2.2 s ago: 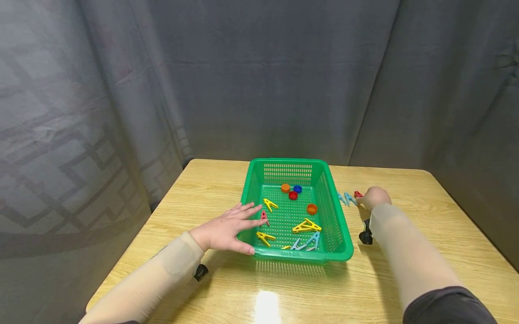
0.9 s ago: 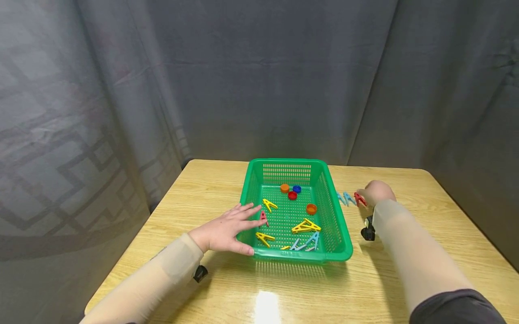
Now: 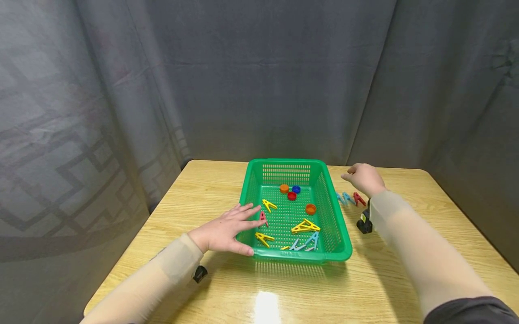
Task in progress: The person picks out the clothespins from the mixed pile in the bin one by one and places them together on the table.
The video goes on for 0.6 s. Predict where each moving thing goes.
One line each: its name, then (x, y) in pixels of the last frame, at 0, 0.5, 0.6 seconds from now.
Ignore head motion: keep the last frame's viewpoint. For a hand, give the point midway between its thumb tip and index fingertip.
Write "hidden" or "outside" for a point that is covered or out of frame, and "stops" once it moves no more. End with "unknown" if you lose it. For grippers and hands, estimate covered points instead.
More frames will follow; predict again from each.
right hand: (350, 175) (335, 165) (331, 164)

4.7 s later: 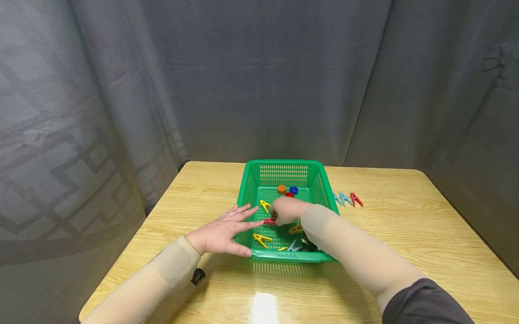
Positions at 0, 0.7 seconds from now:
red clothespin: (270, 221) (279, 198)
right hand: (278, 224) (289, 204)

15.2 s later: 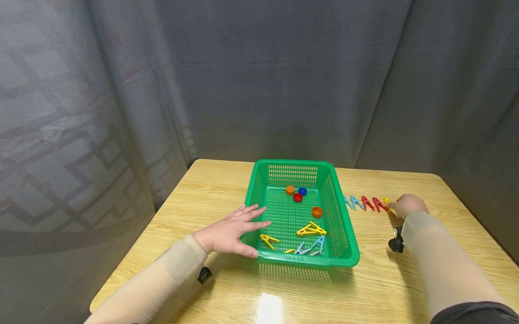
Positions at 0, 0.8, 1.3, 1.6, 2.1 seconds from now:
right hand: (400, 211) (391, 190) (372, 176) (357, 169) (318, 170)

